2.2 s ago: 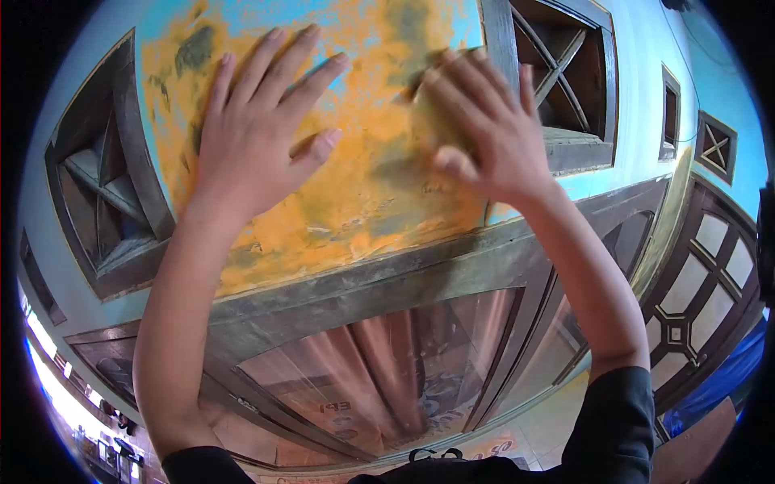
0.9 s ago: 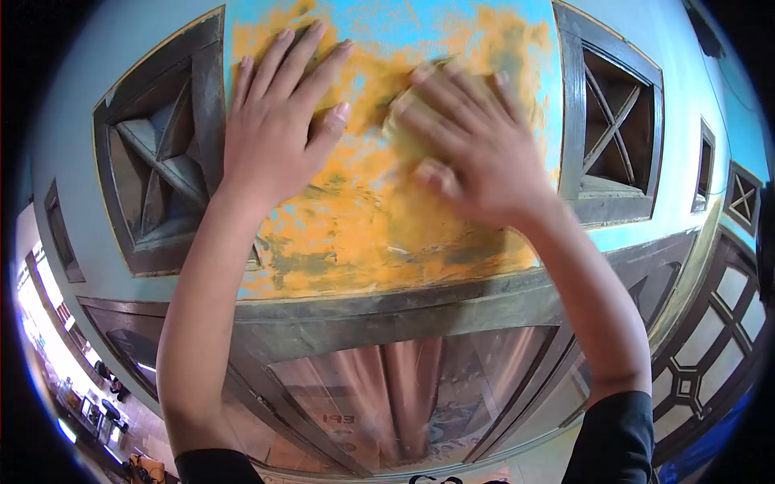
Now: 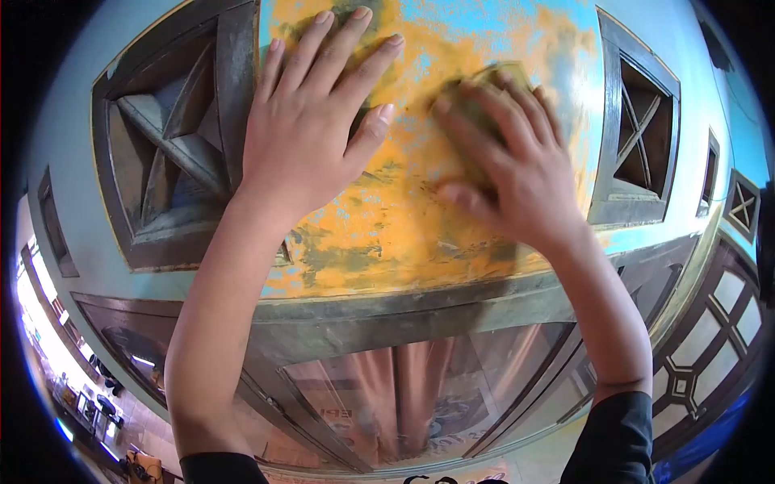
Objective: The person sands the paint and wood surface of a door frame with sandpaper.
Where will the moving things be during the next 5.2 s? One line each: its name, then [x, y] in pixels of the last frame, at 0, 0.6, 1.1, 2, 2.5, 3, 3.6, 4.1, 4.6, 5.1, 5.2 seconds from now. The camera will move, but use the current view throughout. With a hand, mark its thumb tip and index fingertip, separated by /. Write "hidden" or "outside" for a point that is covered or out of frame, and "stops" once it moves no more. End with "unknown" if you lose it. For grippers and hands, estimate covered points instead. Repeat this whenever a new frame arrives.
yellow-green sandpaper sheet: [487, 119] [476, 128] [455, 168] [445, 167] [518, 137] [505, 145] [545, 184] [532, 172] [524, 178] [531, 180] [531, 179]
left hand: [382, 106]/[399, 41] [379, 106]/[383, 42] [381, 103]/[385, 42] [371, 125]/[395, 61] [375, 172]/[390, 103] [382, 213]/[391, 139] [429, 241]/[433, 167] [568, 295]/[587, 217] [526, 268]/[553, 208] [536, 226]/[550, 213] [534, 230]/[548, 215]
right hand: [447, 184]/[443, 104] [439, 180]/[445, 104] [430, 225]/[438, 141] [420, 240]/[411, 150] [456, 217]/[462, 128] [475, 211]/[480, 131] [528, 238]/[514, 201] [526, 248]/[513, 230] [557, 249]/[549, 225] [577, 238]/[583, 200] [575, 238]/[581, 199]

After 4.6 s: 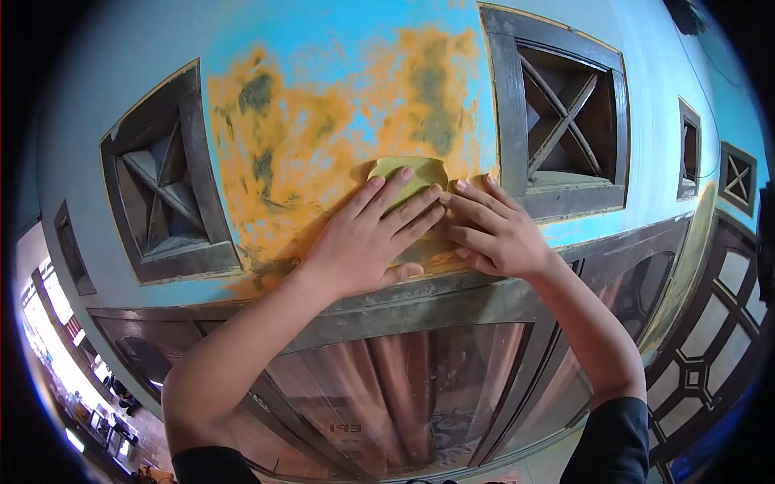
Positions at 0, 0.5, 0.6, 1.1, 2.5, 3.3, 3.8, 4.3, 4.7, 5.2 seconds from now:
yellow-green sandpaper sheet: [408, 189] [414, 189] [416, 188] [370, 165] [285, 24] [242, 40] [283, 86] [366, 196] [361, 188] [377, 179]
left hand: [422, 268]/[441, 211] [425, 229]/[437, 216] [426, 233]/[438, 218] [403, 230]/[410, 162] [344, 57]/[330, 5] [300, 59]/[274, 11] [337, 138]/[324, 71] [385, 227]/[388, 151] [377, 219]/[381, 156] [397, 214]/[400, 141]
right hand: [458, 248]/[440, 227] [469, 235]/[471, 198] [467, 236]/[471, 198] [466, 233]/[467, 195] [439, 142]/[440, 93] [443, 140]/[441, 96] [445, 139]/[441, 94] [443, 141]/[442, 95] [444, 141]/[441, 97] [457, 146]/[448, 104]

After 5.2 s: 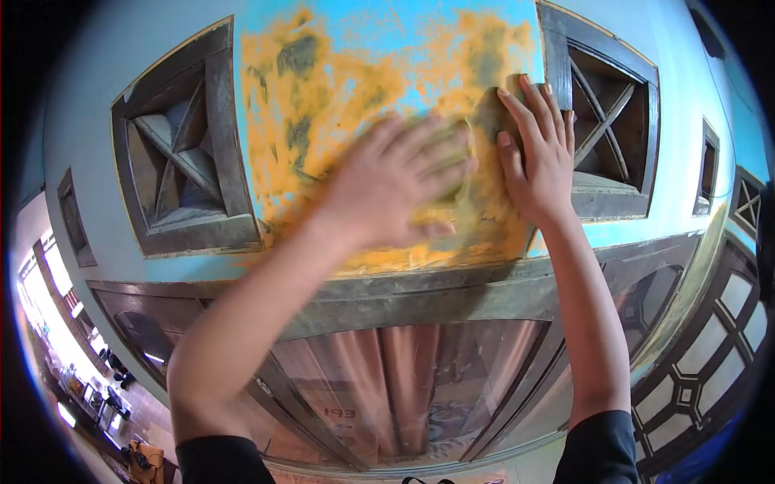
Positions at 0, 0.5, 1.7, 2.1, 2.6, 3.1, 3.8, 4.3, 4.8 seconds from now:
yellow-green sandpaper sheet: [426, 160] [389, 71] [468, 131] [464, 136] [471, 169] [471, 194] [482, 227] [489, 189] [480, 205]
left hand: [445, 199]/[454, 123] [447, 151]/[437, 76] [493, 206]/[501, 132] [498, 231]/[501, 152] [500, 236]/[501, 163] [496, 245]/[498, 170] [503, 280]/[501, 214] [514, 265]/[522, 200] [501, 265]/[510, 196]
right hand: [508, 136]/[504, 92] [518, 167]/[516, 124] [544, 183]/[544, 148] [546, 184]/[550, 148] [542, 187]/[549, 151] [547, 187]/[549, 152] [560, 184]/[561, 153] [562, 189]/[563, 160] [545, 223]/[546, 188]

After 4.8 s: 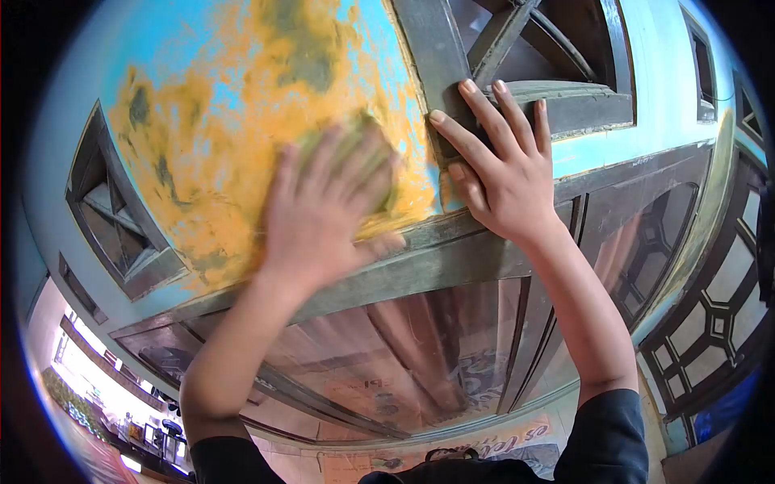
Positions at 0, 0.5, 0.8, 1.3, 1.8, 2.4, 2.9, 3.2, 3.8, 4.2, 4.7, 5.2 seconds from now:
yellow-green sandpaper sheet: [346, 167] [392, 196] [401, 213] [365, 153] [376, 149] [295, 43] [373, 119] [380, 130] [343, 98] [387, 171] [318, 154] [256, 206]
left hand: [402, 232]/[388, 142] [443, 254]/[434, 167] [447, 266]/[439, 187] [440, 235]/[421, 156] [430, 215]/[427, 128] [386, 116]/[366, 31] [413, 172]/[413, 81] [422, 181]/[417, 88] [411, 183]/[401, 95] [420, 223]/[427, 136] [322, 209]/[338, 194] [266, 265]/[271, 249]
right hand: [457, 162]/[434, 114] [471, 170]/[468, 119] [472, 171]/[469, 120] [471, 172]/[470, 120] [473, 171]/[472, 121] [473, 169]/[471, 120] [474, 170]/[474, 119] [473, 169]/[472, 120] [475, 167]/[471, 119] [476, 166]/[473, 119] [467, 161]/[468, 111] [267, 235]/[231, 211]

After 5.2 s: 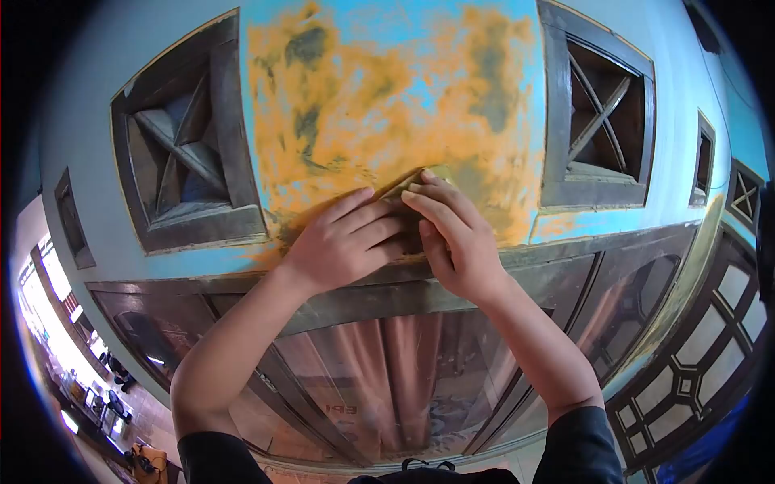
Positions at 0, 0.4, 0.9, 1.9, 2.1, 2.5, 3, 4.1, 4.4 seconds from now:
yellow-green sandpaper sheet: [415, 196] [440, 121] [378, 204] [415, 223] [398, 264] [392, 263] [482, 255] [564, 226] [568, 228]
left hand: [389, 253]/[403, 238] [329, 272]/[322, 229] [311, 281]/[297, 246] [324, 297]/[311, 259] [327, 295]/[313, 259] [327, 296]/[314, 261] [324, 293]/[303, 259] [446, 289]/[428, 262] [444, 288]/[430, 259]
right hand: [426, 224]/[412, 191] [410, 161]/[402, 111] [373, 231]/[354, 192] [376, 262]/[393, 213] [360, 293]/[379, 244] [354, 294]/[363, 248] [441, 277]/[475, 235] [514, 263]/[533, 224] [521, 260]/[538, 227]

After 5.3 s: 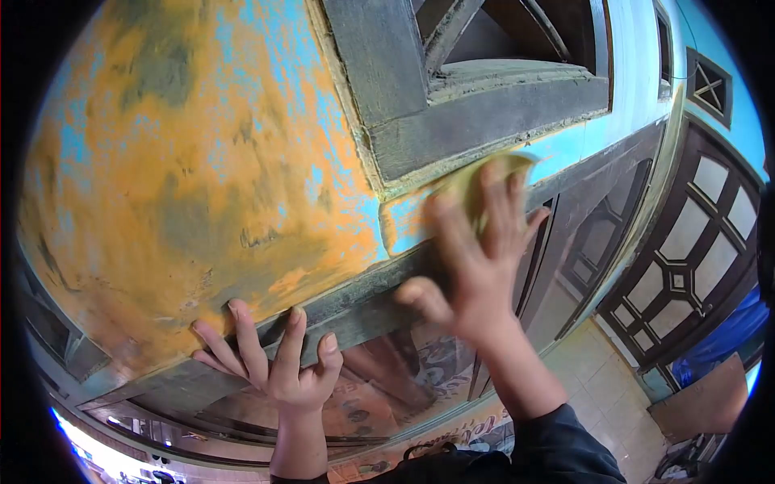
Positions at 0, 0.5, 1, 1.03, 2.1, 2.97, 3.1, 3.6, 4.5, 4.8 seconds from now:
yellow-green sandpaper sheet: [484, 194] [521, 181] [465, 234] [474, 228] [443, 229] [354, 266] [305, 294] [265, 314] [293, 310] [327, 292]
left hand: [323, 336]/[297, 307] [322, 341]/[290, 309] [322, 344]/[288, 308] [322, 344]/[288, 308] [321, 344]/[287, 308] [178, 389]/[145, 362] [185, 384]/[154, 358] [188, 394]/[173, 363] [184, 407]/[167, 370] [193, 401]/[175, 366]
right hand: [395, 297]/[415, 207] [445, 254]/[483, 170] [418, 291]/[452, 209] [420, 292]/[453, 212] [389, 309]/[402, 239] [298, 331]/[315, 256] [281, 339]/[291, 273] [263, 354]/[251, 298] [279, 356]/[284, 294] [298, 339]/[316, 271]

